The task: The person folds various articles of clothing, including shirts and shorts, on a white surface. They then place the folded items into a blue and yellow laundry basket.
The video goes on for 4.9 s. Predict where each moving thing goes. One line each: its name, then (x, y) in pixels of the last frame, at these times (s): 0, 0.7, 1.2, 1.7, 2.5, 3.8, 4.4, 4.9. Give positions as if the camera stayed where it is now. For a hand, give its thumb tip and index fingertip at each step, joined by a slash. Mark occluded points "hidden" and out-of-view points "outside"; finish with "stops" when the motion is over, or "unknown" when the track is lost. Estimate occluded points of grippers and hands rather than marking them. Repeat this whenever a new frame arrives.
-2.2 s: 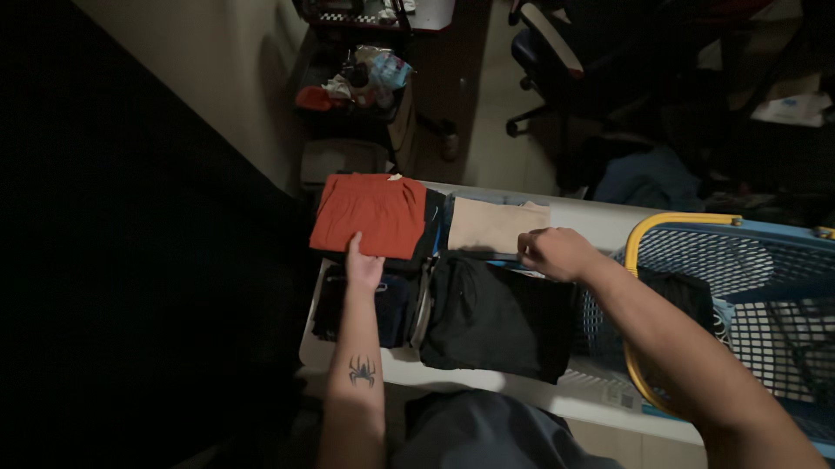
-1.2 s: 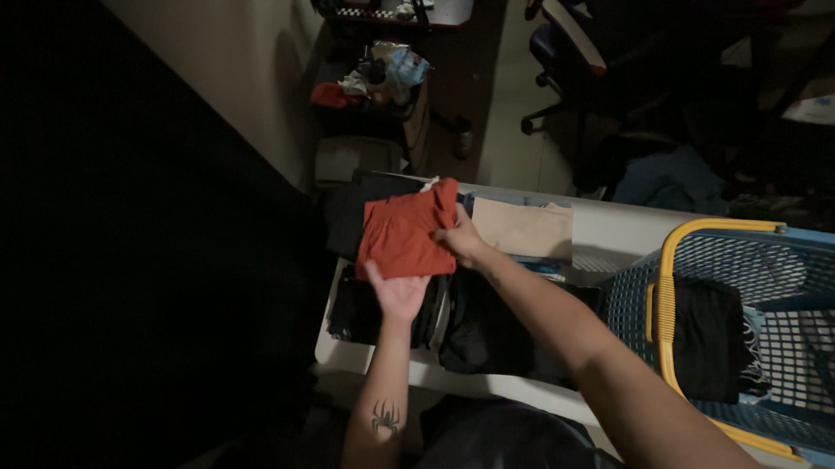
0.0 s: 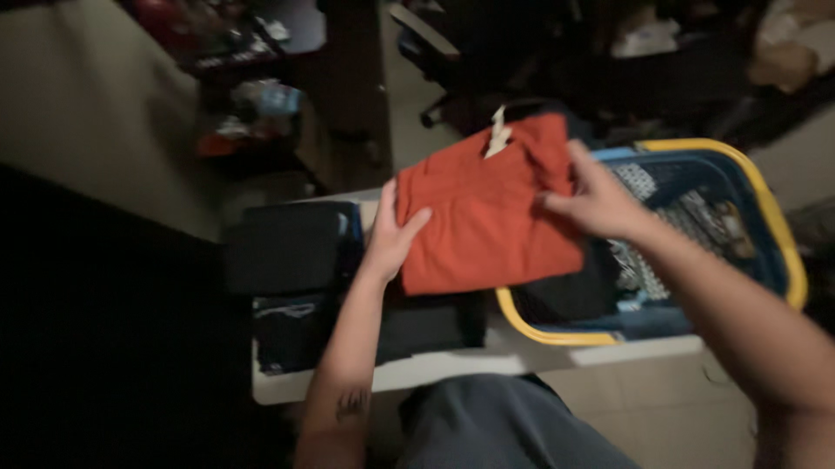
red-orange drawstring shorts: (488, 211) (591, 258) (580, 268) (566, 267) stops
black folded garment: (284, 248) (284, 248) (284, 248) (284, 248) (284, 248) (284, 248) (284, 248) (308, 247)
left hand: (428, 210)/(408, 175) (538, 246)/(551, 201) (563, 197)/(558, 183) (551, 174)/(546, 153) (531, 177)/(519, 177) (519, 154)/(508, 137) (319, 252)/(317, 247) (303, 280)/(292, 293)
right hand: (542, 200)/(543, 159) (608, 256)/(607, 218) (604, 265)/(604, 249) (544, 320)/(512, 277) (531, 330)/(501, 325) (518, 239)/(516, 232) (400, 221)/(399, 217) (344, 259)/(343, 248)

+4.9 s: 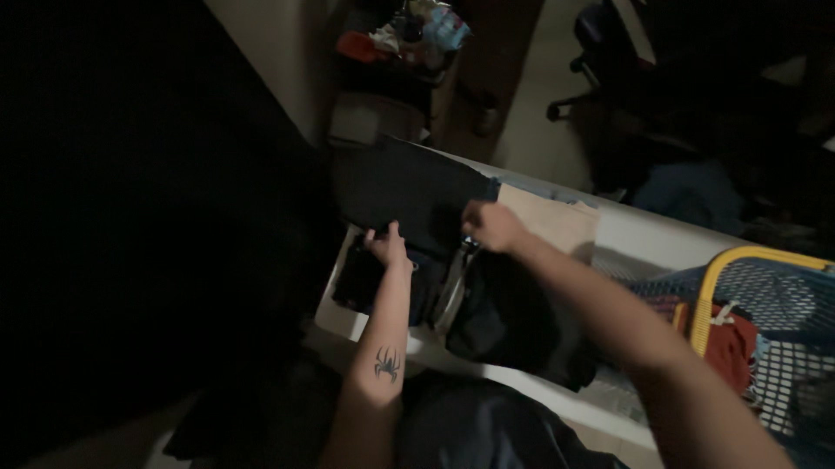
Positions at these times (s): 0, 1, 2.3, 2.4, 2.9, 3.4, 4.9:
black folded garment: (407, 193) (414, 193) (784, 347) (745, 351) (726, 374) stops
left hand: (394, 224)/(375, 229) (379, 175)/(369, 167) (689, 318)/(689, 309) (658, 335)/(646, 331) (752, 291)/(759, 267) (703, 278)/(721, 231) (467, 205)/(466, 193)
right hand: (463, 229)/(464, 218) (480, 200)/(468, 182) outside (816, 417)/(782, 393) (722, 416)/(690, 379) (641, 405)/(610, 366) (628, 271)/(626, 263)

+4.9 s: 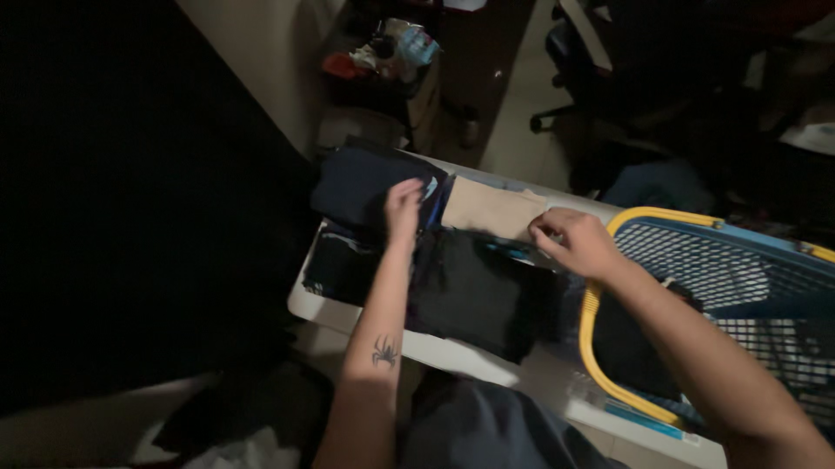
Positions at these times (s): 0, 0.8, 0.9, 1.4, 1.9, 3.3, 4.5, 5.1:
navy folded shorts: (368, 190) (373, 194) (373, 195) (367, 190) (369, 191) (715, 351) (676, 335) (676, 335)
left hand: (415, 194)/(414, 183) (363, 211)/(365, 215) (361, 212)/(364, 214) (351, 212)/(365, 210) (319, 224)/(351, 203) (640, 305)/(651, 292) (654, 257)/(653, 247) (653, 250)/(652, 243)
right hand: (535, 234)/(535, 228) (420, 231)/(427, 223) (404, 229)/(415, 220) (392, 191)/(392, 203) (384, 187)/(385, 181) (710, 370)/(734, 327) (622, 369)/(599, 334) (584, 374)/(565, 350)

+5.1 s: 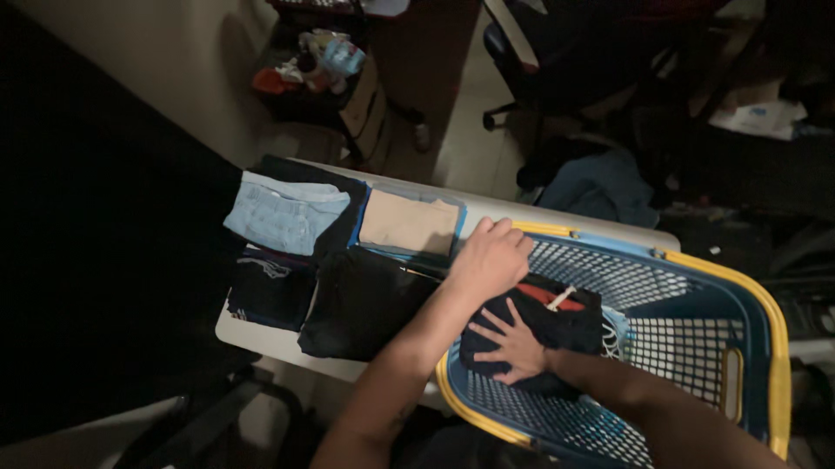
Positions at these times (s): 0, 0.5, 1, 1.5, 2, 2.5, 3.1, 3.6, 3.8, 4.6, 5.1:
light blue denim shorts: (283, 212) (283, 212) (283, 212) (283, 212) (313, 218) (309, 221) (384, 216) (593, 283) (662, 305) (579, 357) (579, 357)
left hand: (520, 254)/(519, 247) (516, 259)/(514, 244) (527, 255)/(527, 241) (374, 212)/(377, 204) (298, 239)/(271, 248) (274, 229)/(284, 220) (313, 232)/(343, 197) (513, 295)/(504, 250) (564, 310)/(560, 256) (556, 259)/(555, 220) (550, 256)/(549, 222)
right hand: (495, 377)/(471, 357) (515, 366)/(487, 339) (520, 340)/(503, 312) (447, 271)/(447, 264) (398, 241)/(401, 235) (408, 248)/(413, 240) (430, 235)/(396, 227) (614, 331)/(630, 286) (705, 353)/(696, 312) (587, 405)/(555, 376) (545, 394)/(514, 358)

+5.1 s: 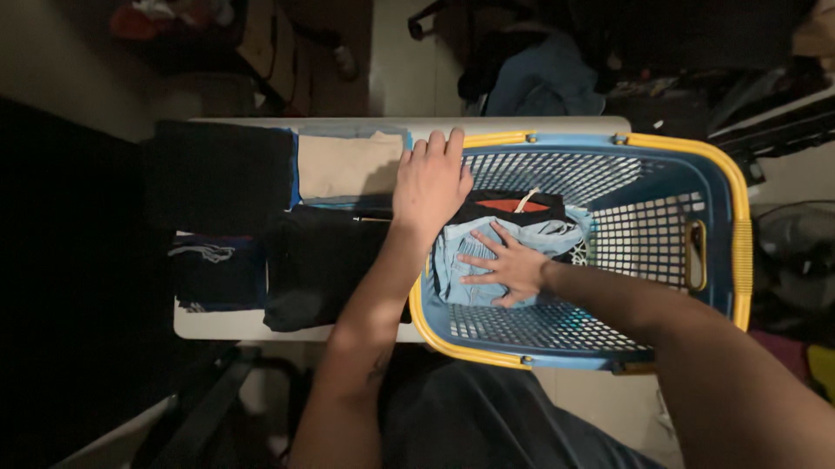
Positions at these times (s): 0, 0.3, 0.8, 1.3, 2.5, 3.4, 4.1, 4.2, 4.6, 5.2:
black folded shorts: (219, 175) (219, 175) (219, 175) (219, 175) (233, 185) (210, 125) (626, 219) (665, 223) (586, 257) (566, 250)
left hand: (465, 170)/(456, 133) (465, 170)/(458, 132) (456, 169)/(449, 128) (400, 133)/(385, 108) (209, 205)/(228, 207) (167, 158)/(203, 121) (506, 241)/(499, 159) (555, 263)/(557, 170) (535, 273)/(549, 232) (544, 178)/(556, 120)
right hand: (495, 307)/(459, 281) (484, 307)/(462, 278) (459, 293)/(440, 237) (418, 177)/(417, 171) (379, 207)/(382, 191) (344, 171)/(318, 186) (680, 237)/(703, 166) (708, 225)/(736, 160) (601, 252)/(626, 198) (563, 295)/(521, 267)

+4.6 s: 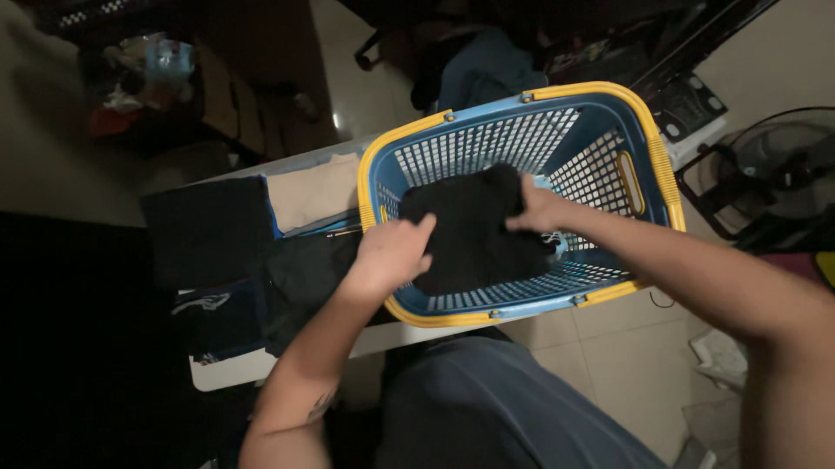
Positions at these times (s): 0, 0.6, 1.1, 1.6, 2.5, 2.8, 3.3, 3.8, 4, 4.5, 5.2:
black folded shorts: (472, 232) (443, 229) stops
black folded garment: (209, 232) (209, 232) (209, 232) (209, 232) (209, 232) (209, 232) (209, 232) (209, 232) (209, 232) (218, 236) (193, 225)
left hand: (425, 258)/(429, 218) (414, 171)/(401, 118) (403, 168)/(391, 116) (400, 175)/(390, 117) (401, 178)/(393, 120) (403, 180)/(389, 120) (404, 165)/(381, 111) (251, 195)/(238, 181) (208, 254)/(190, 260) (206, 263)/(213, 275) (161, 239)/(184, 229)
right hand: (508, 224)/(520, 169) (478, 273)/(432, 256) (454, 281)/(413, 262) (452, 281)/(413, 262) (450, 275)/(424, 230) (452, 247)/(433, 201) (419, 213)/(413, 193) (322, 195)/(319, 191) (278, 199)/(282, 196) (302, 204)/(304, 195) (248, 237)/(246, 199)

